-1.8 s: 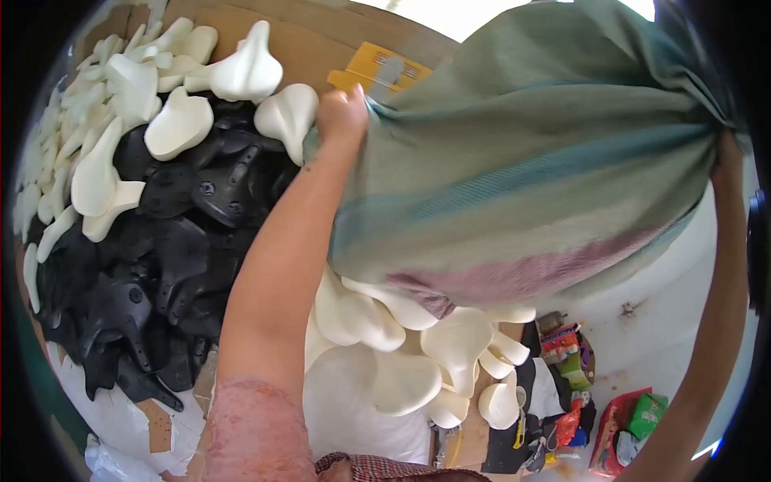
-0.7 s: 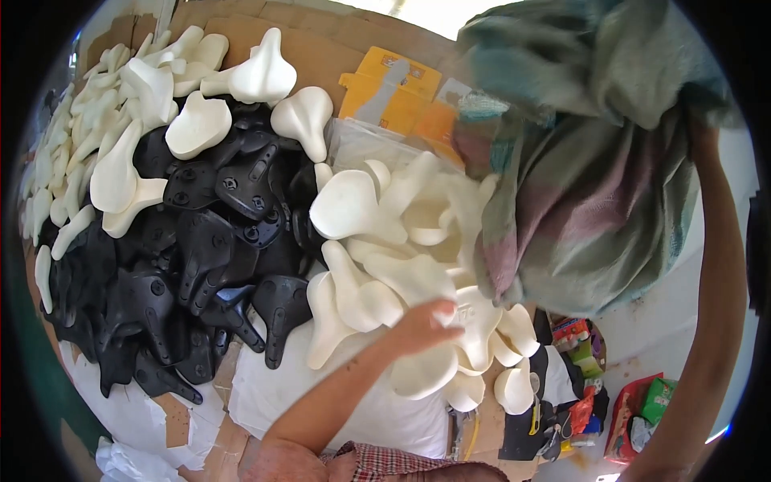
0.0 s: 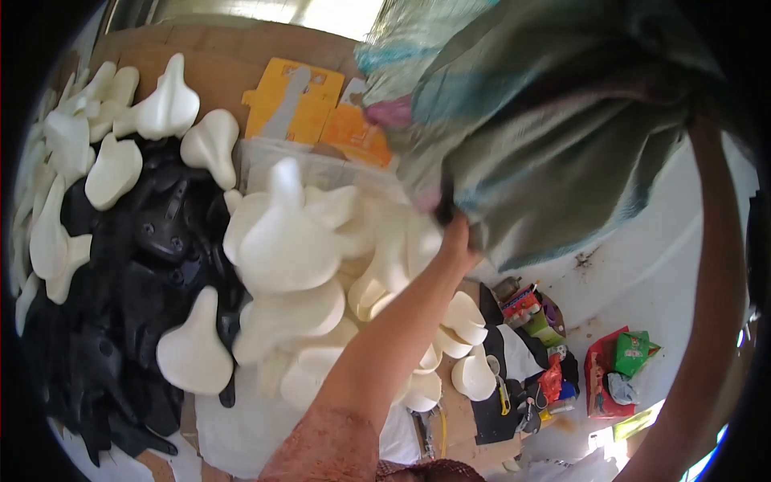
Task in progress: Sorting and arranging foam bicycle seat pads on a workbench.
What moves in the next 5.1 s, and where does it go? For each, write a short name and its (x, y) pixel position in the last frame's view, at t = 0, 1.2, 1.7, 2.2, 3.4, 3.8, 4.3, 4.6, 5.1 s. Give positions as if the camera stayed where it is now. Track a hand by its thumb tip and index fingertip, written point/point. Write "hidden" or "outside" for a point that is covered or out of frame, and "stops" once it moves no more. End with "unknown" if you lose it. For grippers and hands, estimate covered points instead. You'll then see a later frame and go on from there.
green woven sack: (554, 120) (546, 400) outside hidden hidden hidden hidden hidden hidden
metal spray gun: hidden hidden hidden hidden (425, 411) (425, 411) (451, 446) (479, 437) (439, 467)
white foam seat pad: hidden hidden hidden hidden (227, 334) (227, 334) (221, 331) (283, 367) (260, 405)
left hand: (464, 196)/(474, 198) (485, 436)/(483, 430) (407, 412)/(410, 401) (395, 458)/(393, 456) (207, 444)/(205, 435) (177, 416)/(175, 410) (212, 323)/(185, 311) (269, 404)/(263, 391) (249, 421)/(245, 418)
right hand: (699, 115)/(710, 107) (538, 425)/(546, 445) outside unknown

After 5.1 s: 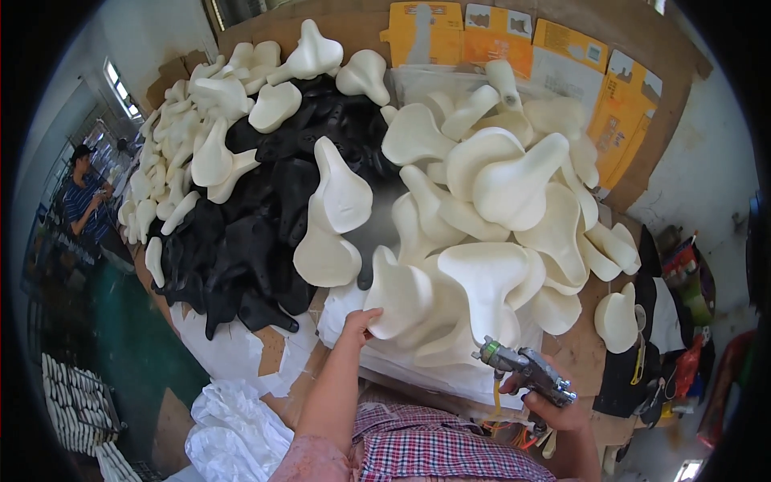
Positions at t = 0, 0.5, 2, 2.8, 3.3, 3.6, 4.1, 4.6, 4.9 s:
metal spray gun: (526, 370) (522, 366) (415, 277) (423, 335) (476, 304) (462, 274) (416, 204) (442, 206) (452, 227)
white foam seat pad: (398, 295) (399, 233) hidden hidden hidden hidden hidden hidden hidden
white foam seat pad: (341, 190) (341, 190) (255, 29) hidden hidden hidden hidden hidden hidden
white foam seat pad: (325, 252) (325, 252) (325, 252) (366, 224) (316, 80) hidden hidden hidden hidden
white foam seat pad: (416, 136) (416, 136) (416, 136) (416, 136) (416, 136) (418, 133) (380, 93) (333, 58) hidden
white foam seat pad: hidden hidden hidden hidden hidden hidden (379, 80) (379, 80) (411, 124)
left hand: (381, 308)/(380, 308) (368, 258)/(354, 248) (312, 209)/(309, 205) (336, 225)/(337, 212) (293, 114)/(296, 106) (410, 110)/(419, 96) (361, 105)/(353, 99) (316, 90)/(320, 89) (396, 124)/(408, 113)
right hand: (523, 402)/(521, 354) (511, 404)/(519, 356) (422, 280)/(441, 236) (419, 383)/(438, 335) (458, 354)/(493, 309) (448, 325)/(482, 289) (405, 275)/(439, 230) (433, 278)/(478, 239) (436, 274)/(467, 250)

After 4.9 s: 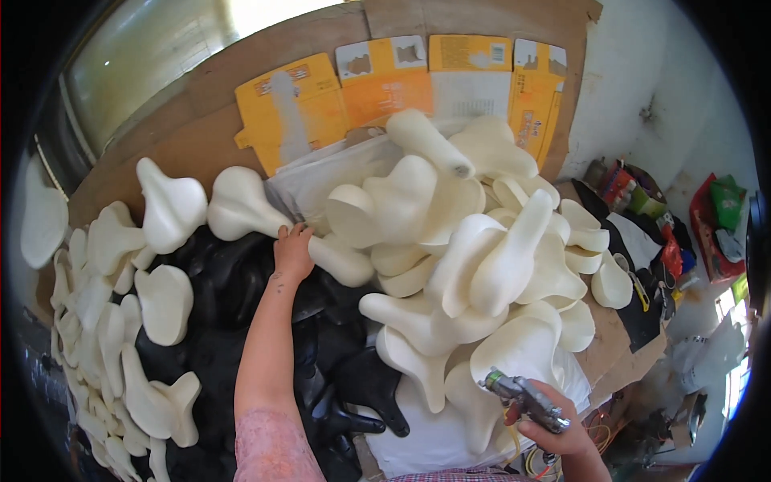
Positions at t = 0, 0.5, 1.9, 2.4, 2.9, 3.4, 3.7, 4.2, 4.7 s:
metal spray gun: (526, 399) (514, 398) (561, 441) (525, 410) (518, 428) (532, 470) (544, 479) (598, 444) (661, 415)
white foam seat pad: (341, 260) (348, 257) (347, 340) hidden hidden hidden hidden hidden hidden
white foam seat pad: (352, 214) (352, 214) (352, 214) (331, 251) (350, 383) (354, 398) (368, 379) (373, 394) hidden
left hand: (303, 251)/(309, 229) (308, 258)/(313, 238) (315, 357)/(303, 323) (334, 272)/(325, 256) (318, 333)/(297, 314) (338, 418)/(320, 406) (350, 408)/(338, 407) (359, 414)/(342, 408) (424, 374)/(419, 375)
right hand: (520, 429)/(522, 384) (509, 427)/(508, 385) (549, 476)/(553, 426) (519, 442)/(519, 396) (511, 456)/(511, 411) outside/(527, 455) outside/(536, 470) (586, 479)/(585, 438) (658, 443)/(657, 402)

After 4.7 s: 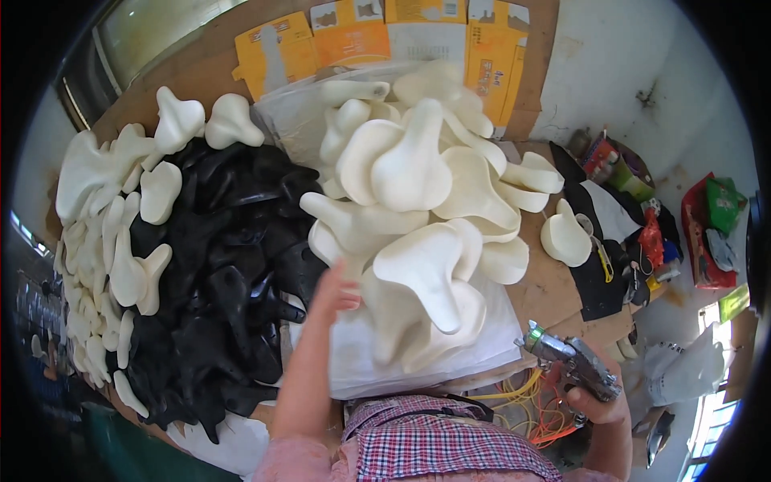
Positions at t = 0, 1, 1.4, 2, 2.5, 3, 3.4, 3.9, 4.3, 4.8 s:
metal spray gun: (572, 359) (589, 318) (582, 346) (575, 331) (553, 349) (538, 361) (568, 359) (562, 345) (579, 340) (633, 344)
white foam seat pad: (455, 330) (455, 330) (377, 246) (205, 200) hidden hidden hidden hidden hidden hidden
white foam seat pad: (389, 313) (389, 313) (389, 313) (389, 313) (398, 298) (323, 303) (315, 279) hidden hidden hidden
white foam seat pad: (412, 165) (412, 165) (412, 165) (412, 165) (412, 165) (412, 165) (412, 165) (412, 165) (499, 216) (459, 232)
left hand: (338, 261)/(342, 271) (335, 211)/(340, 201) (344, 258)/(317, 226) (203, 245)/(197, 238) (431, 314)/(420, 275) (303, 318)/(281, 295) (288, 299)/(265, 277) (372, 179)/(347, 163) (463, 207)/(446, 173) (423, 241)/(406, 216)
right hand: (565, 399)/(568, 339) (595, 355)/(586, 297) (581, 380)/(575, 328) (574, 367)/(564, 317) (551, 380)/(547, 332) (544, 387)/(528, 349) (565, 386)/(557, 343) (561, 374)/(562, 330) (571, 367)/(576, 326) (627, 372)/(627, 333)

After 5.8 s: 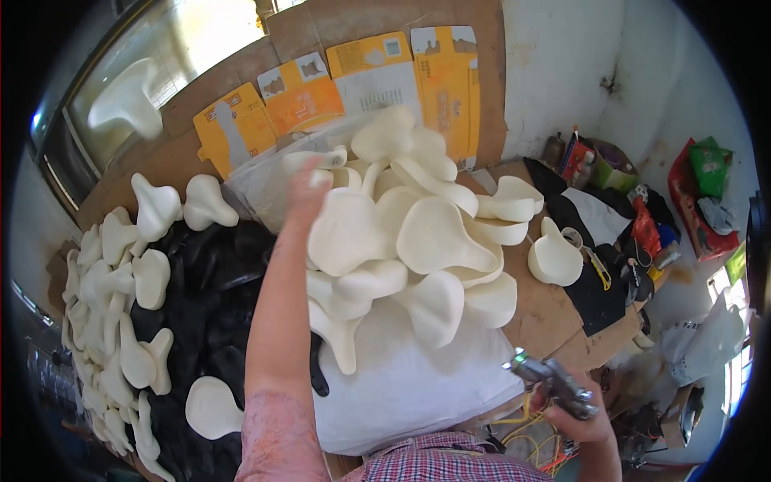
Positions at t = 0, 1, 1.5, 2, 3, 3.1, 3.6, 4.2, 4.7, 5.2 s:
metal spray gun: (552, 382) (551, 331) (542, 277) (504, 266) (417, 329) (411, 324) (448, 292) (453, 307) (467, 299) (493, 330)
white foam seat pad: (346, 231) (131, 179) hidden hidden hidden hidden hidden hidden hidden hidden
white foam seat pad: (316, 159) (316, 159) (317, 163) (276, 188) hidden hidden hidden hidden hidden hidden
white foam seat pad: (319, 192) (319, 192) (319, 192) (319, 192) (253, 263) (259, 272) hidden hidden hidden hidden
white foam seat pad: hidden (329, 194) (329, 194) (329, 194) (329, 194) (329, 194) (329, 194) (323, 188) (278, 249) hidden
left hand: (324, 185)/(313, 161) (198, 221)/(207, 216) (298, 162)/(291, 165) (257, 205)/(235, 190) (242, 295)/(229, 273) (246, 307)/(237, 283) (270, 235)/(279, 245) (344, 220)/(342, 223) (286, 284)/(282, 274) (369, 302)/(381, 276)
right hand: (550, 415)/(552, 364) (545, 368)/(556, 315) (548, 304)/(556, 260) (497, 308)/(520, 241) (420, 363)/(406, 312) (411, 361)/(399, 312) (446, 328)/(443, 280) (450, 354)/(447, 291) (462, 356)/(465, 284) (488, 368)/(491, 313)

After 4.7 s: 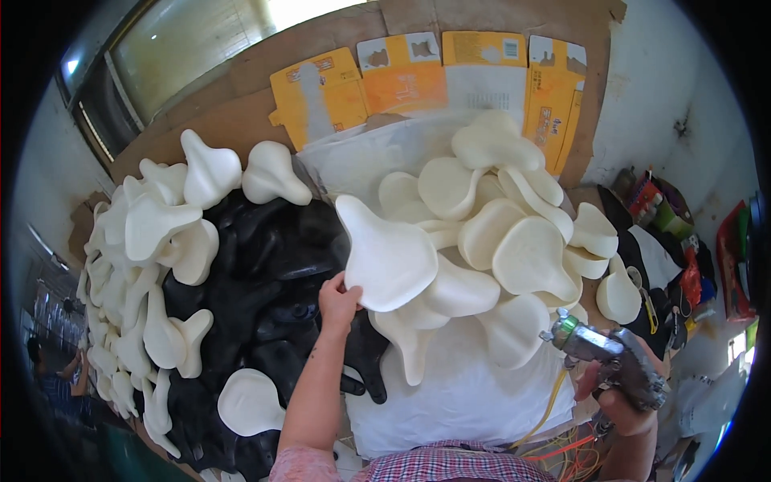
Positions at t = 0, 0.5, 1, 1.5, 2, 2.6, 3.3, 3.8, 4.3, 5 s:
metal spray gun: (606, 353) (601, 376) (564, 409) (582, 393) (568, 374) (558, 399) (583, 387) (554, 423) (591, 394) (524, 356)
white foam seat pad: (461, 289) (467, 286) (366, 276) (371, 286) hidden hidden hidden hidden hidden hidden
white foam seat pad: (418, 313) (418, 313) (418, 313) (418, 313) (425, 294) (352, 258) (170, 136) (157, 174) stops
white foam seat pad: (404, 341) (404, 341) (404, 341) (404, 341) (404, 341) (404, 341) (404, 341) (382, 313) (308, 257) hidden
white foam seat pad: (421, 251) (421, 251) (421, 251) (421, 251) (421, 251) (421, 251) (421, 251) (421, 251) (421, 251) (392, 293)
left hand: (357, 284)/(352, 270) (448, 315)/(467, 291) (338, 273)/(328, 245) (334, 286)/(323, 264) (421, 328)/(433, 304) (308, 273)/(308, 257) (293, 256)/(301, 260) (344, 333)/(320, 301) (278, 286)/(269, 271) (366, 313)/(342, 297)
right hand: (595, 406)/(603, 337) (594, 412)/(599, 359) (559, 444)/(563, 394) (570, 435)/(572, 375) (562, 404)/(566, 355) (554, 430)/(552, 384) (574, 427)/(582, 371) (545, 456)/(545, 410) (582, 432)/(583, 379) (535, 377)/(526, 351)

